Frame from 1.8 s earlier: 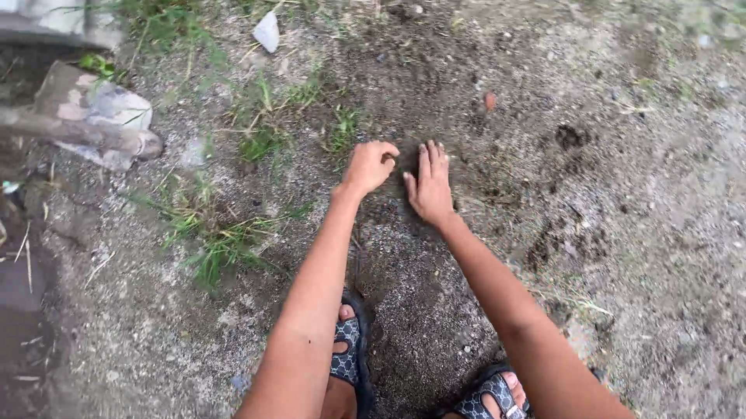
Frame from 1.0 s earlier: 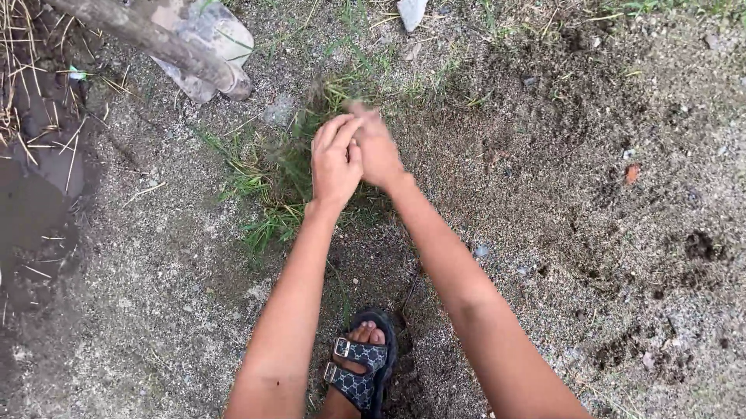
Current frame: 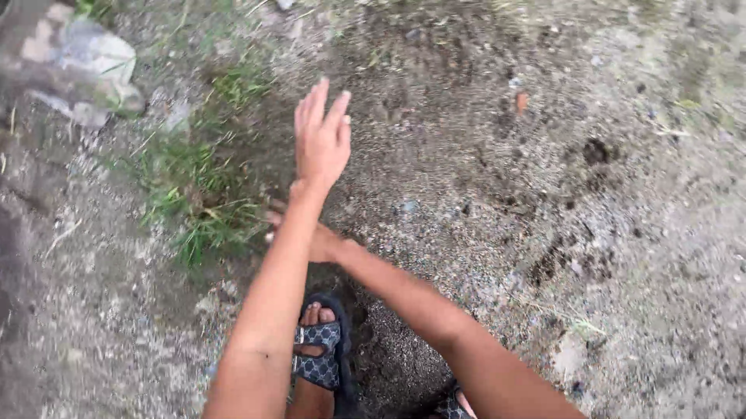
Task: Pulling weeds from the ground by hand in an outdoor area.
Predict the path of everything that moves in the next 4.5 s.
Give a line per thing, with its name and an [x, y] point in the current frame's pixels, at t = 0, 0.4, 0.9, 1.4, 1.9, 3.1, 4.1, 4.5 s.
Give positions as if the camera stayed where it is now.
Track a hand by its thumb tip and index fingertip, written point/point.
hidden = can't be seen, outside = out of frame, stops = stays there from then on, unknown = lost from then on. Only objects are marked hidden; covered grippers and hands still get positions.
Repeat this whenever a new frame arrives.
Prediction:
weed bunch with a pale dry stem: hidden hidden hidden [650, 322] [642, 289] [663, 278] [681, 314] [681, 309]
left hand: [340, 117]/[341, 92] [581, 200]/[599, 183] [641, 274]/[662, 267] [630, 262]/[654, 256] [630, 260]/[662, 250] [603, 249]/[636, 219] [603, 259]/[632, 229] [603, 261]/[633, 230]
right hand: [271, 243]/[263, 211] [580, 213]/[586, 211] [604, 319]/[626, 332] [644, 324]/[647, 317] [631, 307]/[644, 303] [654, 277]/[671, 278] [681, 309]/[685, 298] [702, 309]/[699, 311]

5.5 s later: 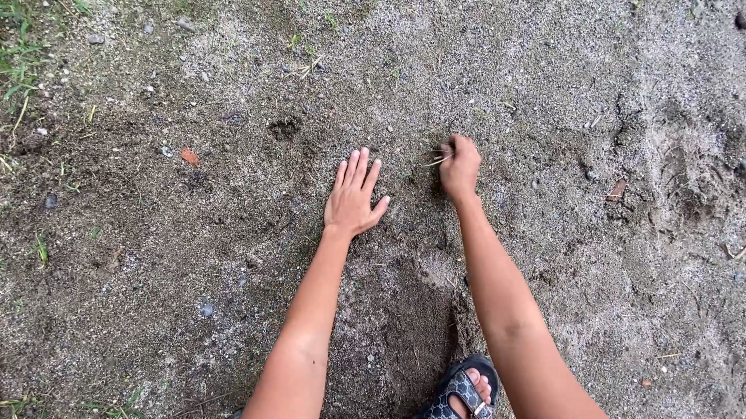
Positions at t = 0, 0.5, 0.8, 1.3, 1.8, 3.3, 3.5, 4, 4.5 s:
weed bunch with a pale dry stem: [439, 159] [433, 139] [434, 147] [425, 173] [427, 178] [444, 226] [436, 228] [429, 223] [482, 113]
right hand: [445, 145]/[449, 143] [439, 122]/[441, 121] [437, 129]/[439, 129] [415, 151]/[417, 145] [418, 163]/[423, 161] [437, 210]/[442, 205] [437, 206]/[435, 199] [433, 201]/[432, 192] [478, 108]/[488, 99]

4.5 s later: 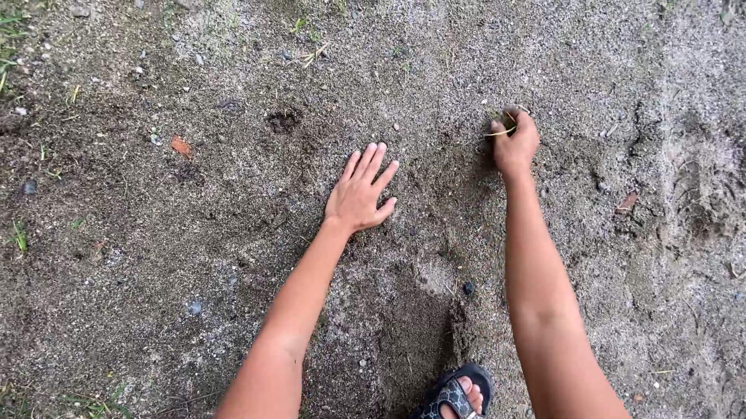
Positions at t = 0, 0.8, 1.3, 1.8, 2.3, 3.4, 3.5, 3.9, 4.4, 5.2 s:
weed bunch with a pale dry stem: [504, 129] [476, 169] [414, 181] [442, 96] [420, 78] [96, 302] stops
left hand: [392, 198]/[395, 159] [392, 192]/[393, 154] [388, 192]/[392, 150] [342, 166]/[318, 128] [345, 162]/[321, 126] [229, 139]/[182, 92] [281, 180]/[254, 138] [337, 210]/[326, 169] [313, 182]/[285, 140] [284, 152]/[287, 130]
right hand: [497, 123]/[508, 115] [465, 156]/[468, 140] [405, 167]/[410, 151] [437, 82]/[444, 79] [414, 62]/[418, 49] [248, 166]/[246, 155] [299, 151]/[292, 139] [376, 164]/[379, 157] [329, 132]/[326, 112] [340, 140]/[337, 130]

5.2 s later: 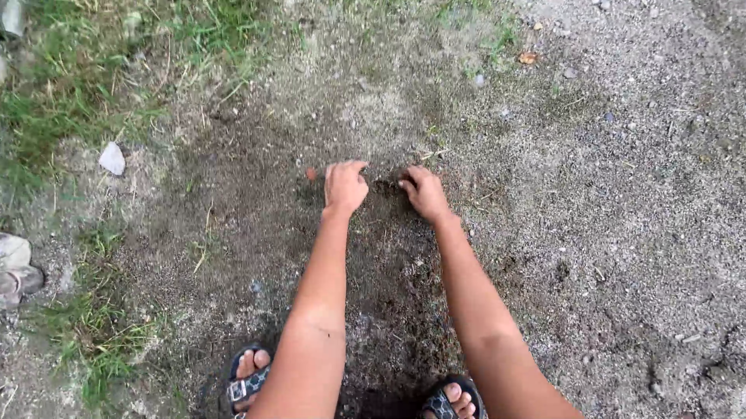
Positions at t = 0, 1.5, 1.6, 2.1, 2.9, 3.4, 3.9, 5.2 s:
bunch of small green weed sprouts: hidden [433, 132] [425, 131] [446, 154] [411, 165] [399, 147] [399, 133] [379, 122]
left hand: [359, 183]/[366, 169] [382, 175]/[372, 143] [382, 175]/[372, 142] [384, 175]/[373, 143] [385, 175]/[374, 142] [385, 177]/[374, 143] [384, 177]/[372, 143] [344, 161]/[329, 136]
right hand: [402, 185]/[403, 177] [430, 132]/[437, 126] [422, 127]/[425, 122] [446, 141]/[444, 137] [404, 160]/[407, 154] [397, 138]/[399, 132] [398, 123]/[403, 123] [372, 126]/[377, 121]

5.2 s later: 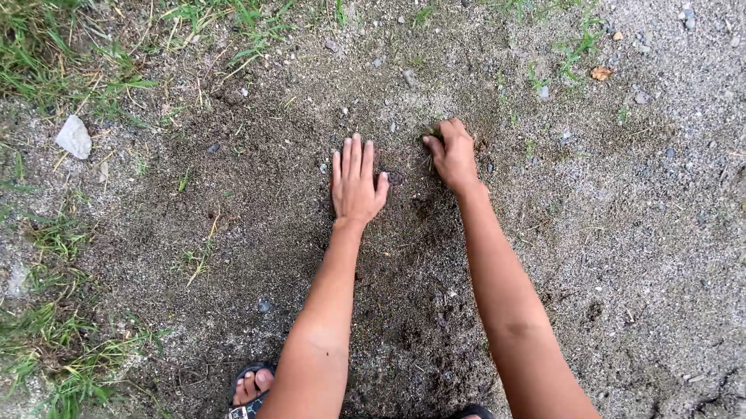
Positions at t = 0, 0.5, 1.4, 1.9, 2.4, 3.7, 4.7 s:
bunch of small green weed sprouts: [436, 135] [412, 134] [412, 126] [420, 119] [443, 120] [436, 91] [436, 89]
right hand: [427, 138]/[434, 133] [402, 143]/[414, 129] [405, 128]/[410, 123] [416, 117]/[424, 111] [441, 124]/[445, 115] [434, 91]/[443, 89] [429, 90]/[436, 89]

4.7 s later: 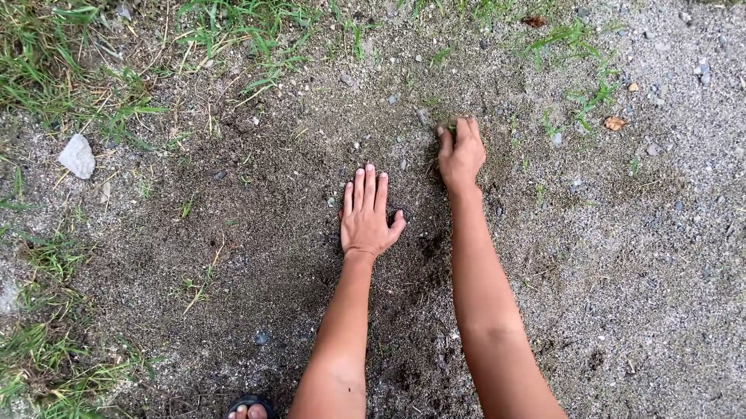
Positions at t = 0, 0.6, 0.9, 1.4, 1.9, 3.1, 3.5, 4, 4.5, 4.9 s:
bunch of small green weed sprouts: [450, 126] [434, 119] [439, 113] [439, 112] [438, 101] [422, 96] [441, 111] [416, 132] [406, 143] [373, 148]
right hand: [442, 127]/[449, 126] [429, 123]/[439, 119] [436, 116]/[446, 109] [434, 120]/[442, 108] [437, 99]/[440, 96] [408, 106]/[420, 87] [424, 115]/[425, 109] [402, 145]/[406, 122] [391, 150]/[393, 130] [365, 151]/[367, 143]

